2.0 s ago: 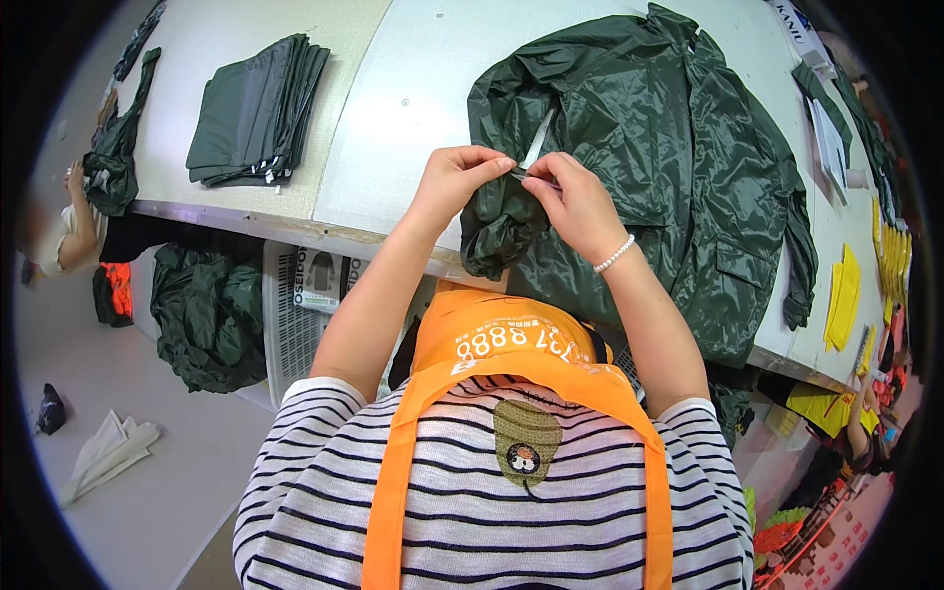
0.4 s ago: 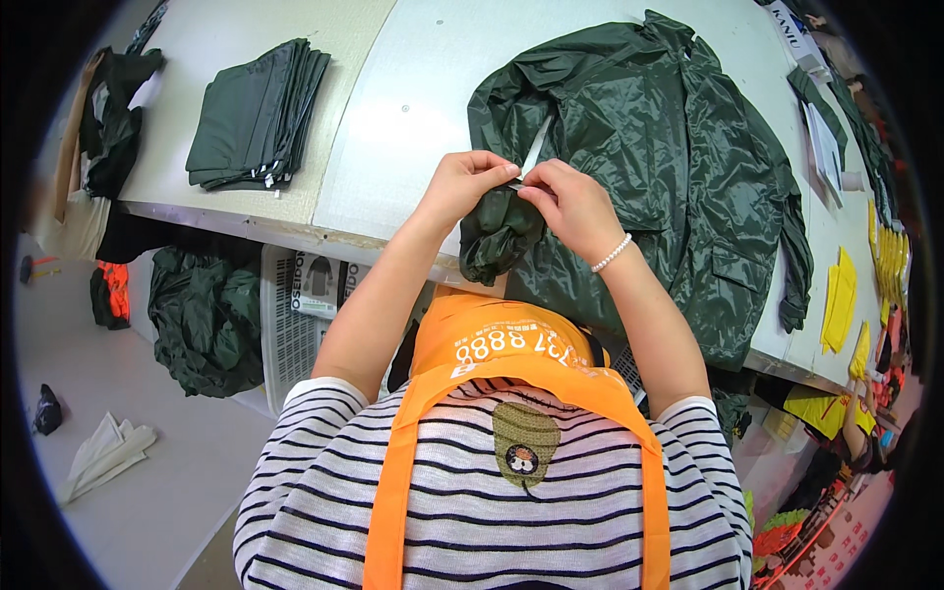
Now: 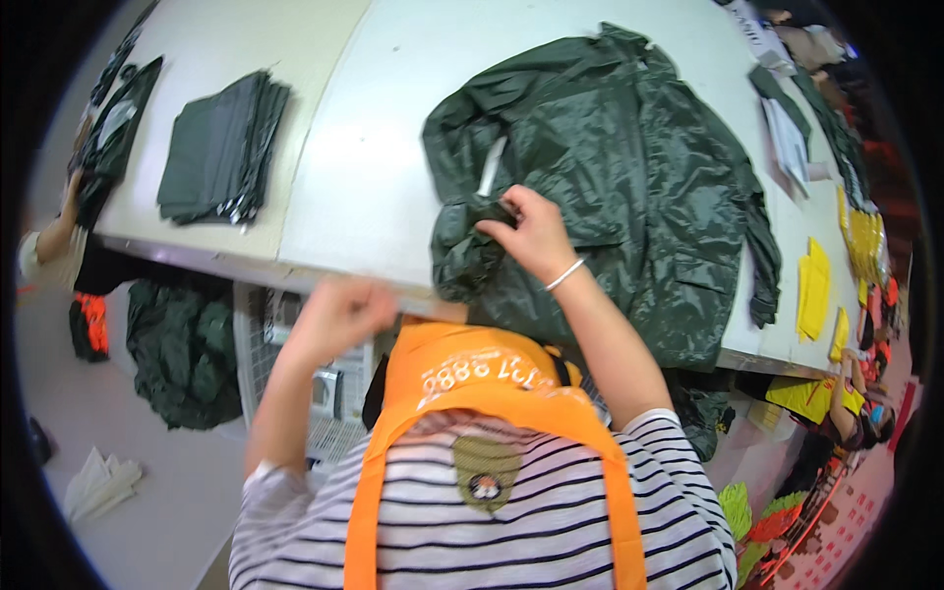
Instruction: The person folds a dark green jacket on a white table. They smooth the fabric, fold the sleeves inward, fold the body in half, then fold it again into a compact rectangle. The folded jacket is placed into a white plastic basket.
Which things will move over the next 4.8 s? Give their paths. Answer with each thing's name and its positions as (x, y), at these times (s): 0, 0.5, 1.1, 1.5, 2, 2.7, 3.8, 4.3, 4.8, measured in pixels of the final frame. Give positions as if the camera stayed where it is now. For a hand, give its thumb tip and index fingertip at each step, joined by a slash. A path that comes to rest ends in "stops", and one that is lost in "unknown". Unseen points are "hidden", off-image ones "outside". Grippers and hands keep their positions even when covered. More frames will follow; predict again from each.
dark green jacket: (612, 192) (630, 185) (625, 181) (610, 187) (602, 197) (605, 205) (649, 226) (642, 216) (652, 214)
small thread snips: hidden hidden hidden hidden (546, 277) (533, 272) (710, 289) (714, 233) (733, 260)
left hand: (385, 317)/(385, 312) (454, 256)/(446, 205) (463, 236)/(451, 239) (420, 224)/(412, 220) (444, 252)/(435, 251) (446, 273)/(435, 279) (588, 308)/(589, 266) (583, 316)/(582, 273) (580, 312)/(582, 271)
right hand: (479, 224)/(502, 215) (470, 194)/(501, 189) (561, 190)/(571, 185) (524, 254)/(541, 244) (531, 268)/(543, 253) (484, 287)/(489, 272) (707, 293)/(711, 279) (713, 236)/(716, 235) (702, 234)/(707, 233)

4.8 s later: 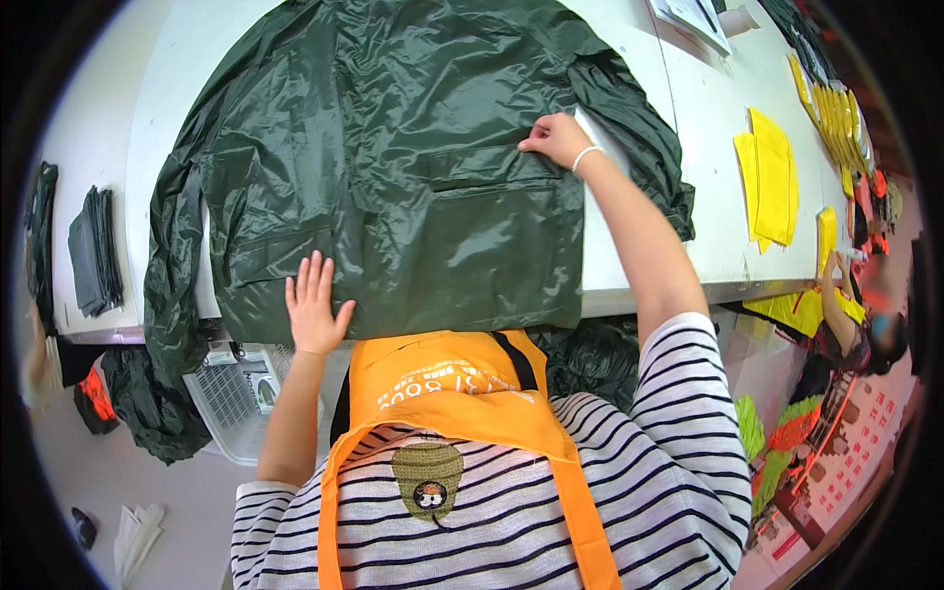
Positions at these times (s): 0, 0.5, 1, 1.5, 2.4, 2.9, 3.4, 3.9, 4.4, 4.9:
dark green jacket: (383, 162) (454, 158) (493, 154) (498, 165) (500, 171) (510, 179) (546, 186) (553, 189) (558, 190) (499, 170)
small thread snips: (574, 171) (613, 205) (682, 231) (690, 221) (686, 227) (672, 262) (693, 273) (694, 265) (695, 265) (668, 204)
left hand: (349, 302)/(326, 260) (499, 241)/(495, 204) (644, 220)/(636, 202) (644, 217)/(641, 217) (611, 270)/(618, 240) (641, 244)/(639, 233) (654, 259)/(671, 253) (660, 270)/(673, 265) (660, 273)/(672, 266) (648, 259)/(608, 189)
right hand: (518, 149)/(534, 143) (613, 205)/(615, 192) (661, 231)/(656, 225) (666, 226)/(670, 195) (674, 226)/(678, 211) (647, 251)/(661, 228) (669, 269)/(680, 249) (686, 272)/(687, 258) (685, 269)/(687, 253) (642, 224)/(649, 208)

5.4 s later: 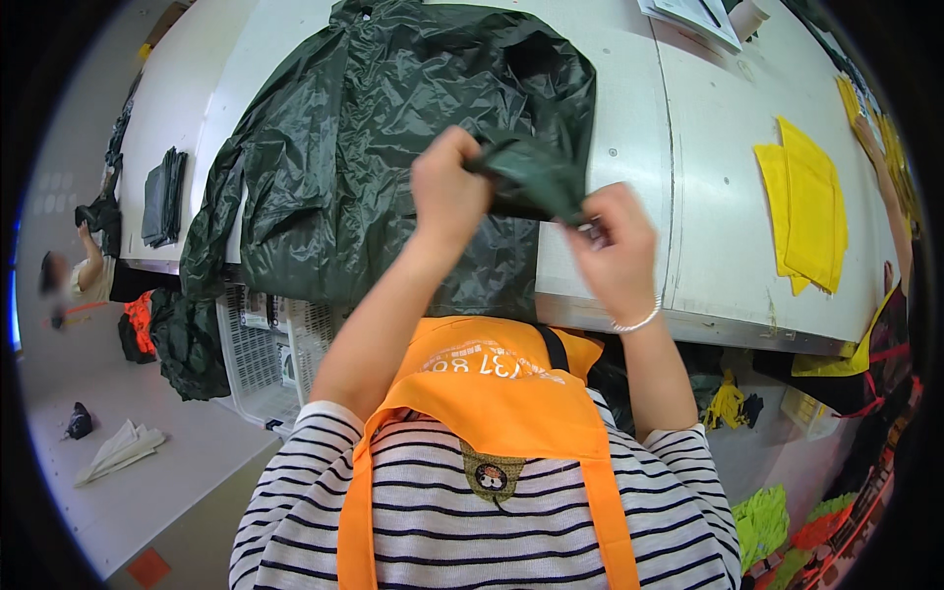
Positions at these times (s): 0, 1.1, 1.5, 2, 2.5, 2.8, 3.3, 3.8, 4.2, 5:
dark green jacket: (391, 155) (410, 158) (392, 160) (380, 160) (386, 120) (382, 131) (380, 153) (375, 150) (419, 147) (364, 155)
small thread snips: (593, 232) (676, 281) (673, 275) (573, 176) (488, 114) (454, 230) (399, 290) (465, 247) (682, 141) (411, 250)
left hand: (492, 174)/(482, 167) (552, 249)/(553, 234) (504, 263)/(496, 234) (338, 292)/(317, 256) (360, 107)/(340, 82) (371, 215)/(364, 174) (373, 203)/(365, 167) (378, 206)/(380, 199) (457, 298)/(475, 262) (329, 280)/(338, 288)
right hand: (581, 219)/(595, 213) (657, 260)/(671, 260) (671, 274)/(675, 264) (479, 327)/(479, 297) (492, 122)/(492, 92) (467, 227)/(458, 188) (401, 290)/(396, 275) (451, 246)/(459, 236) (651, 133)/(642, 145) (407, 262)/(416, 239)

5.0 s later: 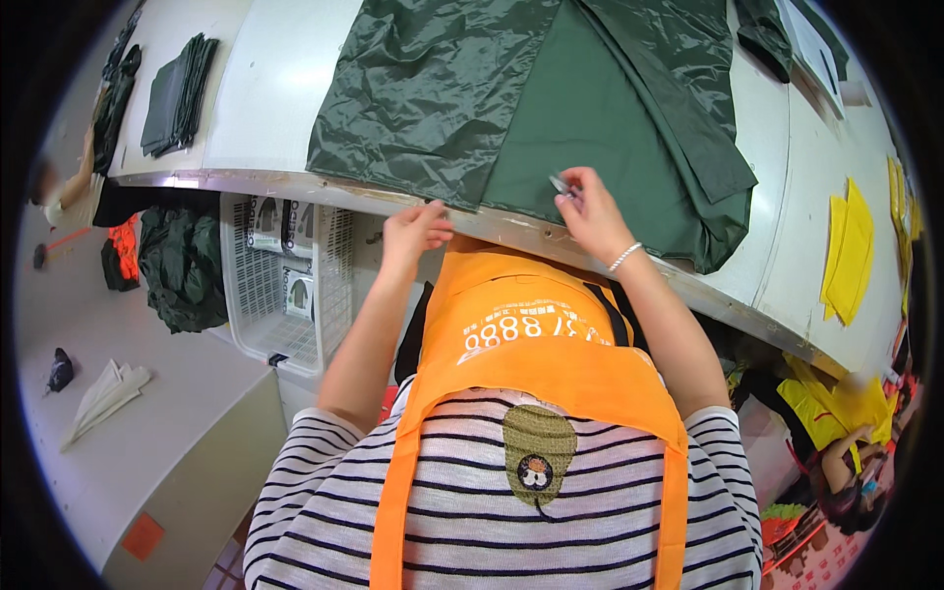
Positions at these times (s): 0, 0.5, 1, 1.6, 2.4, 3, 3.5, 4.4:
dark green jacket: (531, 66) (558, 86) (537, 83) (553, 83) (650, 85) (667, 98) (671, 95) (678, 94)
small thread snips: (565, 189) (565, 229) (531, 207) (506, 191) (674, 242) (699, 278) stops
left hand: (440, 201)/(443, 212) (466, 199)/(459, 199) (479, 191)/(474, 191) (477, 191)/(478, 188) (481, 229)/(464, 245) (677, 248)/(684, 244) (678, 242)/(684, 239) (677, 249)/(684, 249)
right hand: (559, 200)/(571, 178) (555, 235)/(568, 219) (528, 222)/(540, 202) (510, 207)/(518, 190) (650, 236)/(662, 223) (688, 280)/(695, 276) (683, 271)/(688, 269) (684, 273)/(687, 273)

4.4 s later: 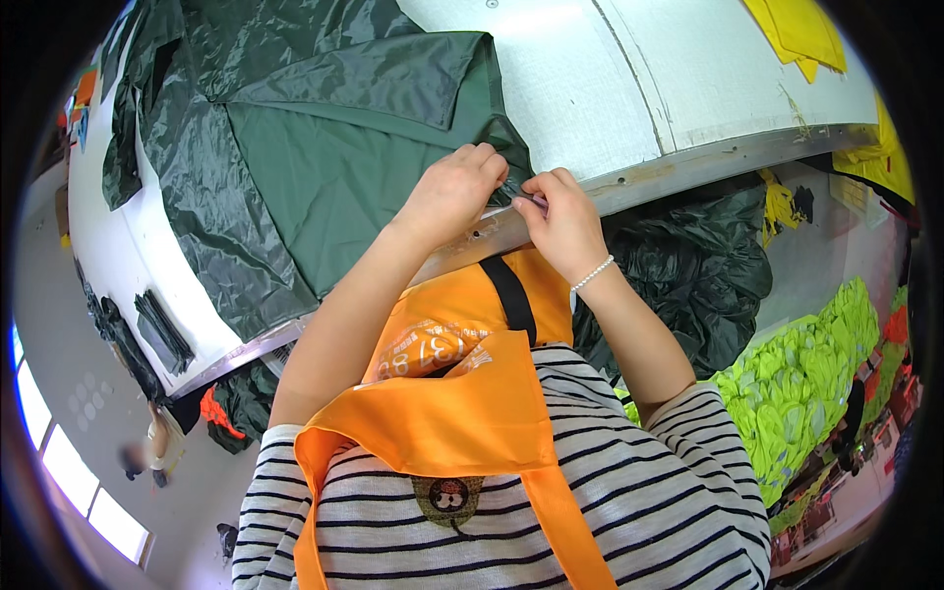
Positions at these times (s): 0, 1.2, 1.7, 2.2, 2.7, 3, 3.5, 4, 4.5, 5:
dark green jacket: (280, 111) (266, 115) (246, 171) (251, 349) (319, 478) (430, 514) (191, 249) (227, 242) (223, 247) (217, 236)
small thread snips: (528, 198) outside outside stops
left hand: (487, 186)/(493, 180) (377, 376)/(372, 374) (283, 145)/(277, 149) (217, 534)/(214, 522) (204, 544)/(210, 539) (252, 542)/(245, 564) (189, 431)/(184, 412) (248, 328)/(226, 329) (202, 333)/(185, 342) (186, 299)/(169, 302)
right hand: (521, 201)/(530, 194) outside (324, 68)/(328, 56) (332, 205)/(326, 207) (575, 354)/(566, 332) (819, 500)/(839, 502) unknown

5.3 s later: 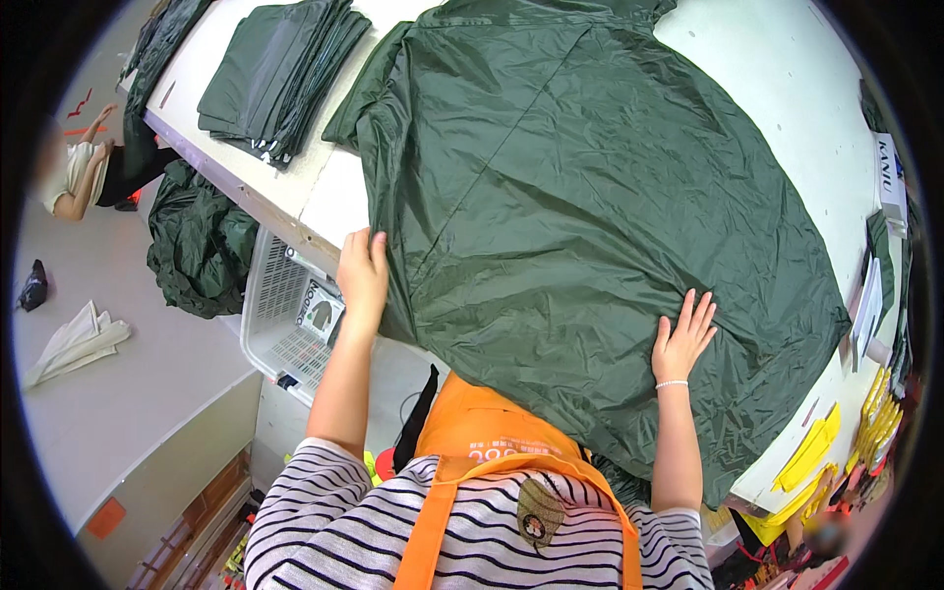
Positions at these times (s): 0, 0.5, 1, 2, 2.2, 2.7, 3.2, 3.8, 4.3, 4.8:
dark green jacket: (590, 229) (577, 221) (584, 227) (633, 278) (664, 289) (703, 319) (647, 290) (670, 325) (685, 253) (631, 210)
left hand: (376, 230)/(365, 229) (328, 223)/(338, 231) (348, 122)/(345, 137) (393, 283)/(369, 258) (486, 305)/(481, 263) (459, 294)/(455, 253) (336, 271)/(304, 272) (286, 264)/(314, 257) (333, 164)/(313, 143) (369, 160)/(361, 157)

